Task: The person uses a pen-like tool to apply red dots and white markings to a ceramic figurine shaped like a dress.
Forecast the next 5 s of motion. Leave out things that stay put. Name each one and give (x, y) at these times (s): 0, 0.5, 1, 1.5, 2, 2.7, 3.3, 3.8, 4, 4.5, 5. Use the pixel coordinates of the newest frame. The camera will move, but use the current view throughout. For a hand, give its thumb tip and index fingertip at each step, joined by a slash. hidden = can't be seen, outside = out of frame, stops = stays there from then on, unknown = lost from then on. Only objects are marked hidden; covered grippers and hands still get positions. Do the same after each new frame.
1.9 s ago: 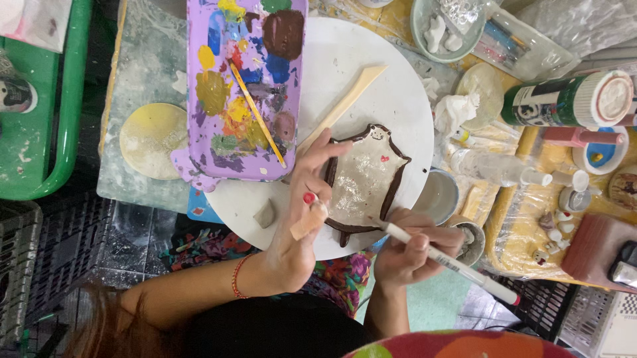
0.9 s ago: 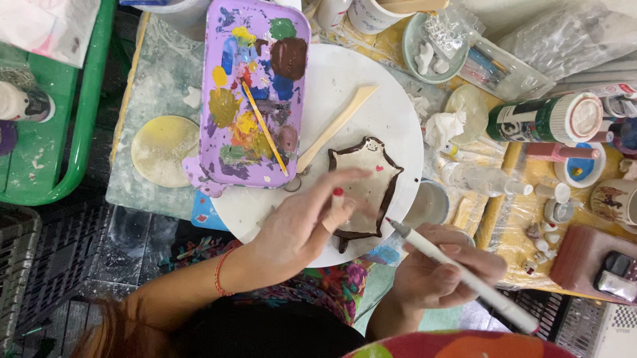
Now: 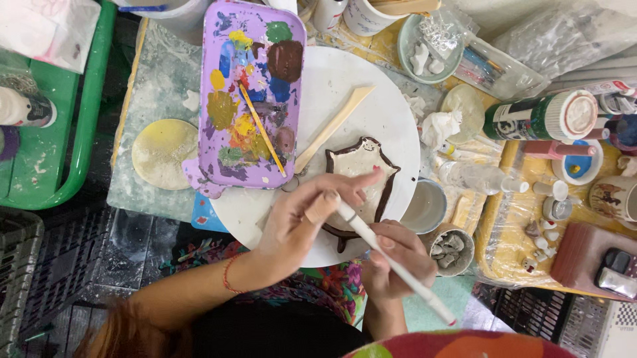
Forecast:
white marker with red tip: (395, 265) (414, 256) (478, 225) outside outside outside hidden hidden hidden hidden hidden
marker cap with red end: (343, 210) (364, 233) (418, 177) outside hidden hidden hidden hidden hidden hidden hidden
marker cap with pink end: hidden hidden hidden hidden hidden hidden hidden hidden hidden (390, 186) (372, 205)
left hand: (332, 196)/(353, 206) (359, 229)/(369, 226) (377, 243)/(356, 155) (408, 251)/(397, 160) (472, 239)/(503, 143) (491, 220)/(559, 140) (435, 201)/(465, 111) (383, 188)/(393, 113) (402, 206)/(416, 132) (393, 201)/(417, 191) (388, 224)/(399, 217)
right hand: (375, 250)/(388, 238) (408, 257)/(409, 240) (493, 232)/(473, 218) outside outside outside outside outside outside (384, 208)/(365, 205) (383, 232)/(385, 210)

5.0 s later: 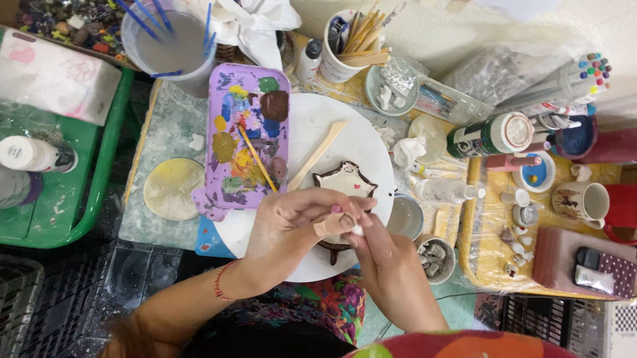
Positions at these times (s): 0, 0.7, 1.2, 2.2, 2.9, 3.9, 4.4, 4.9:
white marker with pink tip: (350, 223) (392, 223) (387, 216) (432, 221) (541, 219) (460, 217) (425, 221) (431, 232)
marker cap with pink end: (337, 211) (349, 204) (342, 206) (380, 242) hidden (383, 226) (359, 227) (359, 236)
left hand: (346, 220)/(356, 214) (343, 213)/(358, 190) (337, 219)/(346, 199) (374, 255)/(358, 251) (364, 252)/(373, 236) (376, 223)/(394, 205) (349, 169)/(384, 160) (351, 175)/(378, 166)
right hand: (353, 237)/(353, 218) (403, 234)/(418, 224) (406, 221)/(421, 210) (475, 205)/(440, 224) (612, 222)/(560, 227) (507, 216)/(463, 227) (462, 219)/(422, 228) (462, 235)/(425, 233)

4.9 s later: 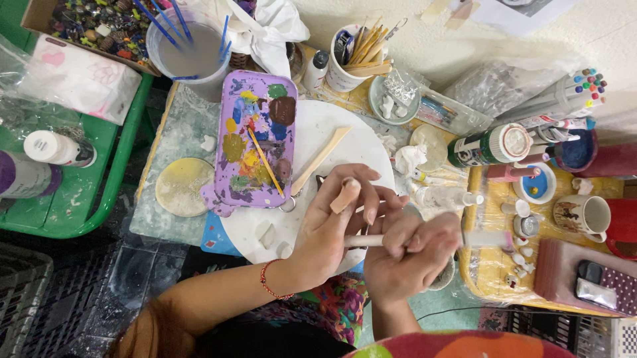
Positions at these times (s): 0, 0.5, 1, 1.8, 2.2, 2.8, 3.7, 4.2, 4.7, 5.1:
white marker with pink tip: (428, 240) (463, 230) (427, 227) (411, 235) (397, 230) (353, 242) (432, 200) (417, 220) (414, 219) (411, 218)
marker cap with pink end: (358, 242) hidden hidden hidden hidden hidden (311, 199) (316, 205) stops
left hand: (351, 182)/(378, 174) (382, 219)/(374, 156) (384, 230)/(378, 169) (388, 239)/(375, 180) (373, 215)/(395, 174) (316, 177)/(338, 173) (330, 212)/(323, 198) (338, 221)/(321, 197) stops
right hand: (458, 243)/(422, 241) (462, 222)/(445, 210) (405, 233)/(394, 217) (391, 250)/(381, 231) (410, 226)/(381, 234) (350, 246)/(352, 244) (394, 189)/(400, 190) (375, 195)/(385, 201) stops

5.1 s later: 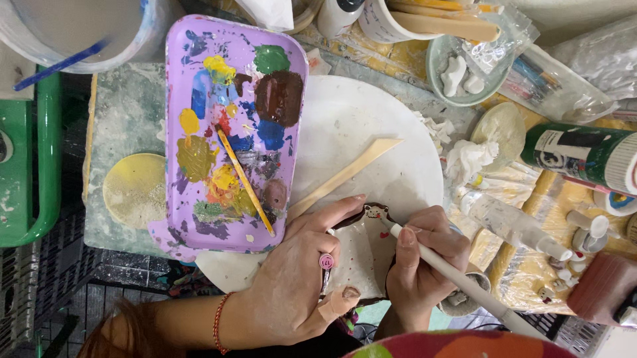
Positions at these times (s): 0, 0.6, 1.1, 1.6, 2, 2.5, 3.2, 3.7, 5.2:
white marker with pink tip: (462, 280) (457, 279) (457, 280) (457, 282) (456, 280) (451, 279) (448, 279) (453, 281) (457, 278)

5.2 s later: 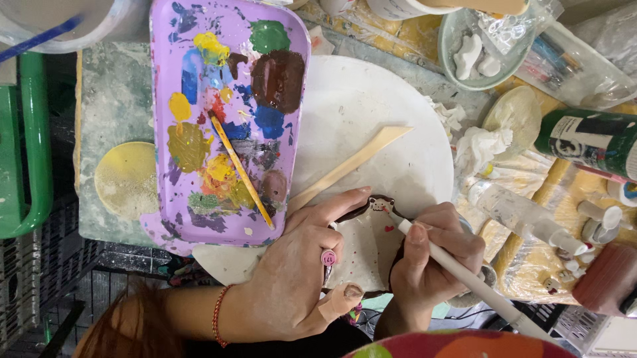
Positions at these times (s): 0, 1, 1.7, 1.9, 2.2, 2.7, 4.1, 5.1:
white marker with pink tip: (466, 276) (510, 281) (467, 314) (467, 321) (467, 318) (465, 310) (477, 328) outside
marker cap with pink end: (328, 259) (330, 257) hidden hidden hidden (310, 262) (316, 278) (319, 328)
left hand: (361, 285)/(333, 254) (360, 283)/(337, 250) (350, 295)/(343, 283) (340, 292)/(335, 283) (335, 275)/(337, 266) (332, 269)/(326, 253) (340, 287)/(344, 238) outside/(393, 291)
right hand: (420, 223)/(435, 234) (499, 259)/(482, 258) (476, 315)/(465, 296) (465, 311)/(456, 306) (471, 306)/(462, 304) (470, 304)/(462, 296) (505, 352)/(477, 323) (371, 347)/(383, 336)

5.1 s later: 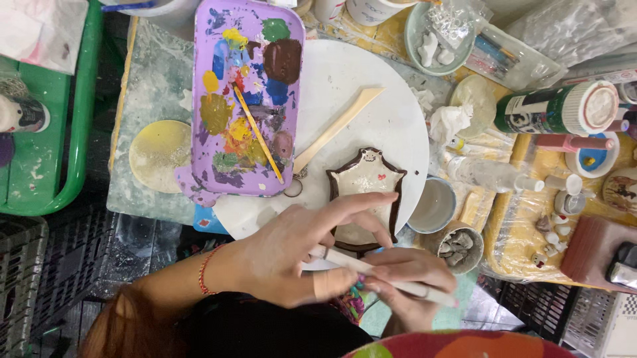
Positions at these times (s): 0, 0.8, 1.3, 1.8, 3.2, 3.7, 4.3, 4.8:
white marker with pink tip: (383, 273) (408, 289) (525, 284) outside outside hidden hidden hidden
marker cap with pink end: (324, 254) (349, 267) (465, 234) outside hidden hidden hidden hidden
left hand: (346, 278)/(382, 195) (341, 258)/(390, 197) (358, 209)/(369, 197) (610, 177)/(615, 156) outside (602, 114)/outside (357, 238)/(362, 168) (334, 218)/(343, 149)
right hand: (371, 283)/(381, 273) (433, 273)/(395, 269) (552, 278)/(528, 261) outside outside outside (326, 239)/(430, 210) (334, 233)/(441, 213)

